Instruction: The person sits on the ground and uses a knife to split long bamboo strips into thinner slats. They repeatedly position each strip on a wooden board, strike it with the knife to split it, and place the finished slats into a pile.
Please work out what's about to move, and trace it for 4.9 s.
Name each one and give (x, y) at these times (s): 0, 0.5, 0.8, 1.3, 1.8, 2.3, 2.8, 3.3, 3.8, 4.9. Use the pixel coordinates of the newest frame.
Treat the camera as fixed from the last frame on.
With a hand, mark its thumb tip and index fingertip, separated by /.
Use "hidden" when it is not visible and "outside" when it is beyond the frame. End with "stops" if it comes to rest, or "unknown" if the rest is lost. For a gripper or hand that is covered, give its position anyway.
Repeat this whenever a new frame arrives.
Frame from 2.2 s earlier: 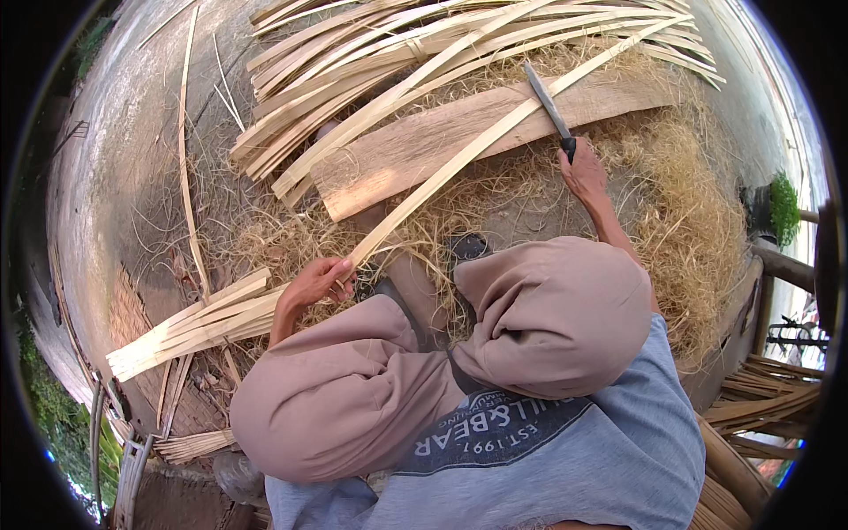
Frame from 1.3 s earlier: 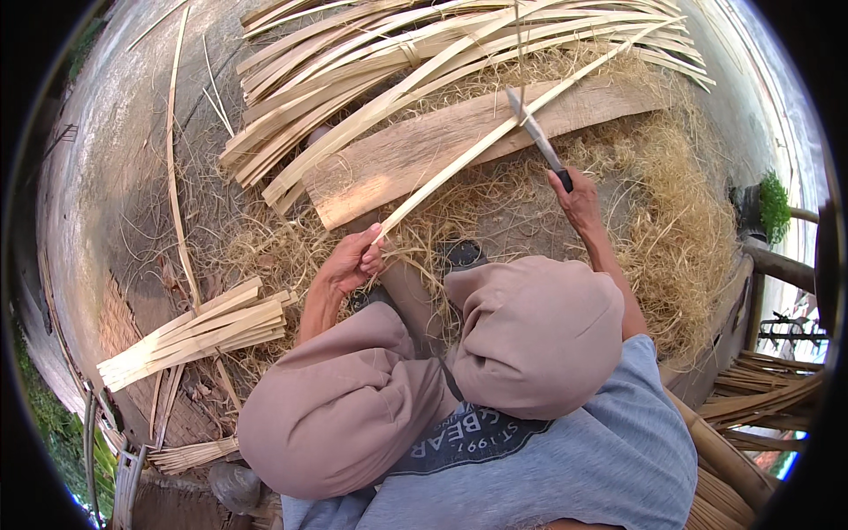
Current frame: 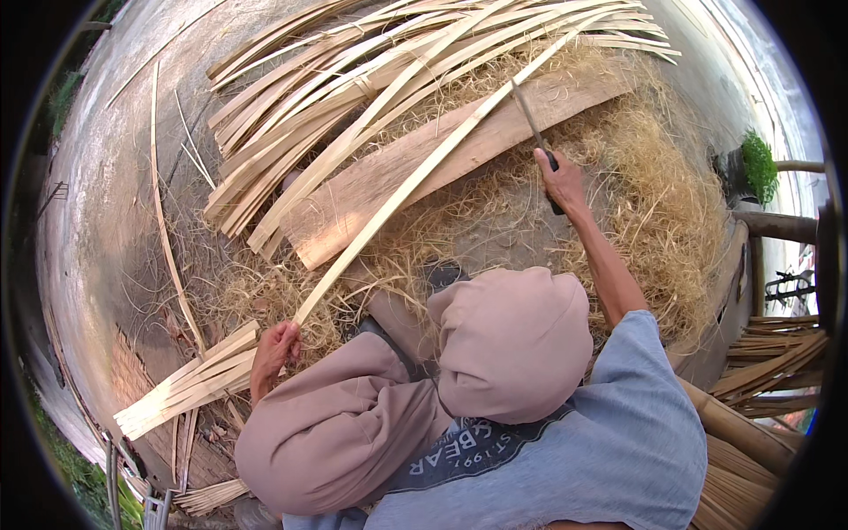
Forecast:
black-handled knife: (538, 140) (480, 153) (497, 139) (456, 181) (438, 207) (416, 230) (477, 165) (484, 152) (475, 165) (537, 124)
long pale bamboo strip: (432, 160) (454, 142) (448, 151) (450, 151) (445, 153) (455, 144) (452, 146) (436, 158) (445, 153) (419, 191)
left hand: (297, 318)/(299, 337) (339, 281)/(334, 298) (323, 307)/(321, 327) (343, 299)/(332, 280) (319, 301)/(319, 288) (344, 281)/(341, 307) (340, 286)/(336, 310) (322, 315)/(322, 339) (333, 287)/(329, 317) (273, 373)/(277, 394)
right hand: (532, 155)/(541, 177) (486, 189)/(505, 197) (504, 173)/(521, 181) (472, 221)/(485, 223) (479, 214)/(498, 210) (450, 243)/(468, 241) (474, 217)/(494, 223) (504, 172)/(520, 184) (486, 199)/(503, 200) (533, 136)/(547, 154)

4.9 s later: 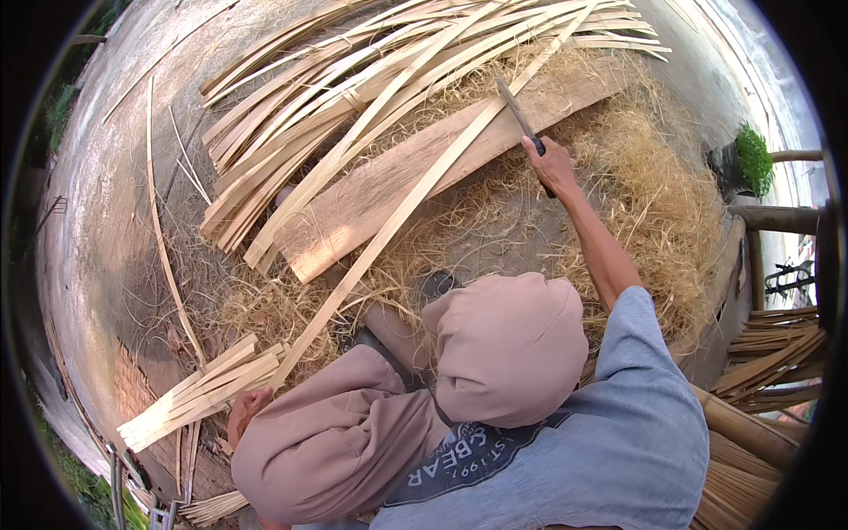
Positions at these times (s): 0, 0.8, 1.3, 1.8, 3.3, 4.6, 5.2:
black-handled knife: (526, 130) (454, 188) (437, 191) (503, 142) (551, 141) (461, 181) (500, 148)
long pale bamboo strip: (411, 201) (424, 189) (417, 193) (416, 196) (415, 202) (416, 201) (400, 194)
left hand: (272, 385)/(276, 406) (333, 321)/(326, 326) (337, 315)/(329, 298) (327, 309)/(328, 303) (324, 323)/(315, 324) (330, 319)/(319, 331) (341, 230)/(328, 203)
right hand: (522, 143)/(537, 160) (492, 188)/(513, 194) (457, 224)/(475, 228) (506, 175)/(522, 187) (538, 162)/(553, 178) (494, 195)/(515, 198) (513, 175)/(531, 182)

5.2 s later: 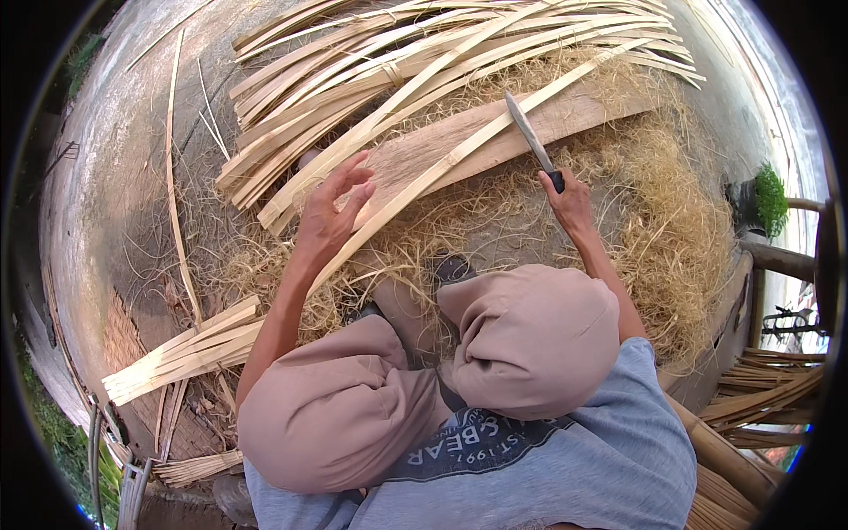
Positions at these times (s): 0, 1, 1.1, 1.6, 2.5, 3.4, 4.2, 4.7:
black-handled knife: (537, 144) (535, 149) (502, 161) (574, 144) (503, 205) (377, 273) (379, 294) (384, 308)
long pale bamboo strip: (437, 170) (457, 162) (458, 163) (457, 166) (495, 119) (508, 115) stops
left hand: (371, 197)/(360, 167) (368, 254)/(355, 265) (368, 257)/(356, 267) (359, 255)/(352, 243) (389, 147)/(388, 139) (516, 112)/(513, 114) (511, 112)/(512, 116) (512, 119)/(518, 115)
right hand: (546, 173)/(561, 184) (541, 175)/(553, 190) (516, 192)/(532, 204) (568, 149)/(575, 171) (509, 231)/(509, 230) (416, 279)/(414, 266) (426, 267)/(426, 254) (429, 275)/(427, 262)

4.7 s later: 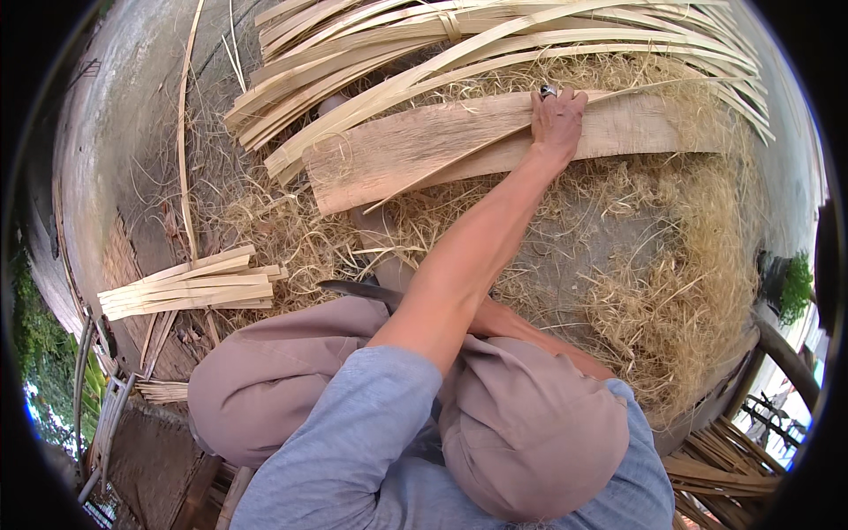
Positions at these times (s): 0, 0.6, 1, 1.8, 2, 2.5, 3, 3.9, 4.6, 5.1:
black-handled knife: (382, 294) (469, 212) (446, 222) (500, 186) (458, 209) (461, 204) (451, 218) (479, 192) (487, 198) (466, 203)
left hand: (571, 113)/(578, 110) (587, 161)/(586, 111) (570, 152)/(587, 108) (565, 182)/(575, 109) (551, 158)/(573, 101) stops
right hand: (437, 269)/(439, 253) (476, 247)/(480, 237) (451, 254)/(455, 235) (484, 231)/(484, 228) (456, 252)/(457, 236) (465, 250)/(471, 231) (457, 249)/(463, 228) (449, 251)/(454, 224) (446, 254)/(449, 221) (439, 256)/(440, 220)

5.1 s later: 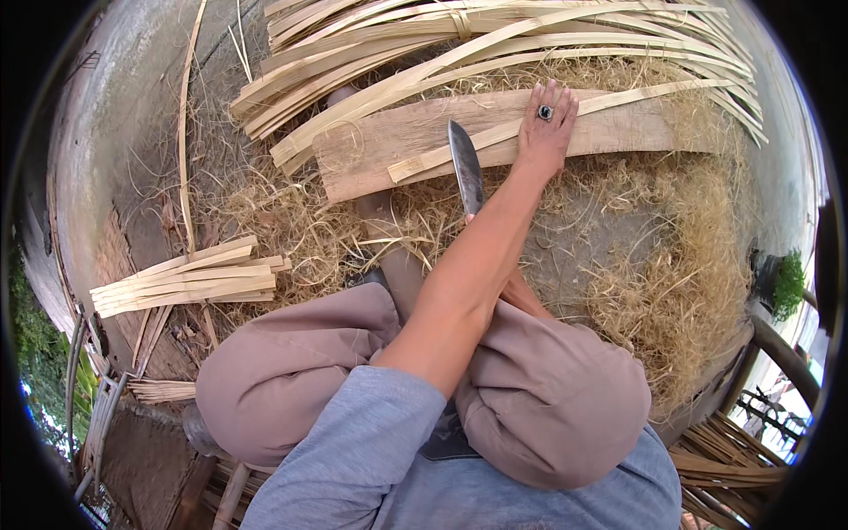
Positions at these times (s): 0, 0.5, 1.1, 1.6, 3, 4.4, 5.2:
black-handled knife: (473, 195) (460, 203) (415, 207) (447, 176) (581, 168) (423, 216) (600, 143)
long pale bamboo strip: (574, 109) (575, 111) (574, 110) (574, 109) (571, 113) (552, 128) (524, 146)
left hand: (554, 158)/(575, 102) (552, 157)/(576, 101) (554, 154)/(577, 101) (552, 152)/(576, 98) (410, 161)/(389, 151) (386, 205)/(372, 213) (341, 239)/(333, 248)
right hand: (446, 247)/(447, 211) (442, 247)/(442, 208) (432, 252)/(423, 210) (441, 234)/(445, 189) (574, 179)/(579, 197) (454, 239)/(478, 242) (599, 164)/(604, 195)

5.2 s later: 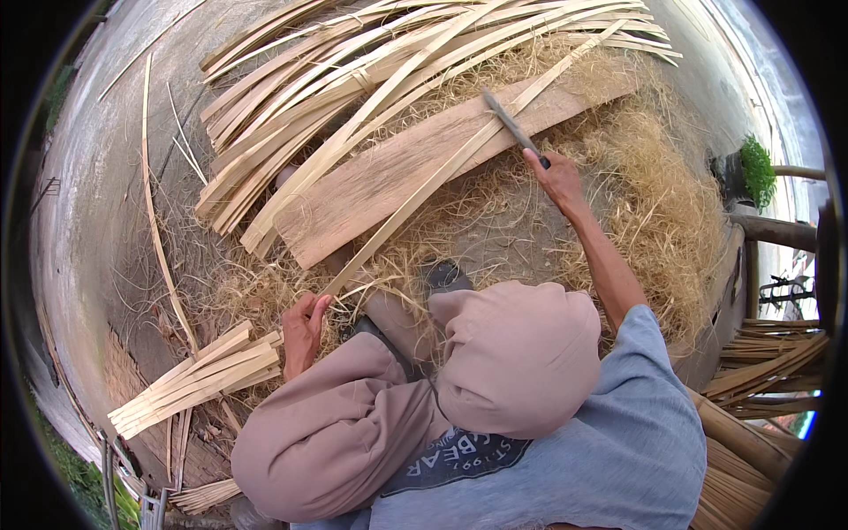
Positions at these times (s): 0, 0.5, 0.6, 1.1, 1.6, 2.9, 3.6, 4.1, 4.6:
black-handled knife: (519, 134) (446, 205) (542, 147) (531, 134) (577, 126) (467, 158) (560, 126) (443, 206) (448, 181)
long pale bamboo strip: (453, 164) (466, 153) (459, 167) (439, 169) (434, 186) (430, 177) (425, 188) (427, 178) (416, 185)
left hand: (323, 299)/(319, 310) (338, 285)/(329, 311) (323, 301)/(316, 324) (278, 344)/(278, 358) (324, 308)/(319, 304) (328, 289)/(329, 308) (317, 322)/(316, 326) (339, 292)/(337, 283) (327, 295)/(325, 287)
right hand: (524, 152)/(542, 177) (466, 228)/(491, 234) (525, 162)/(536, 186) (531, 143)/(547, 170) (573, 125)/(581, 155) (474, 178)/(496, 198) (553, 127)/(563, 158) (465, 231)/(484, 237) (469, 212)/(491, 211)

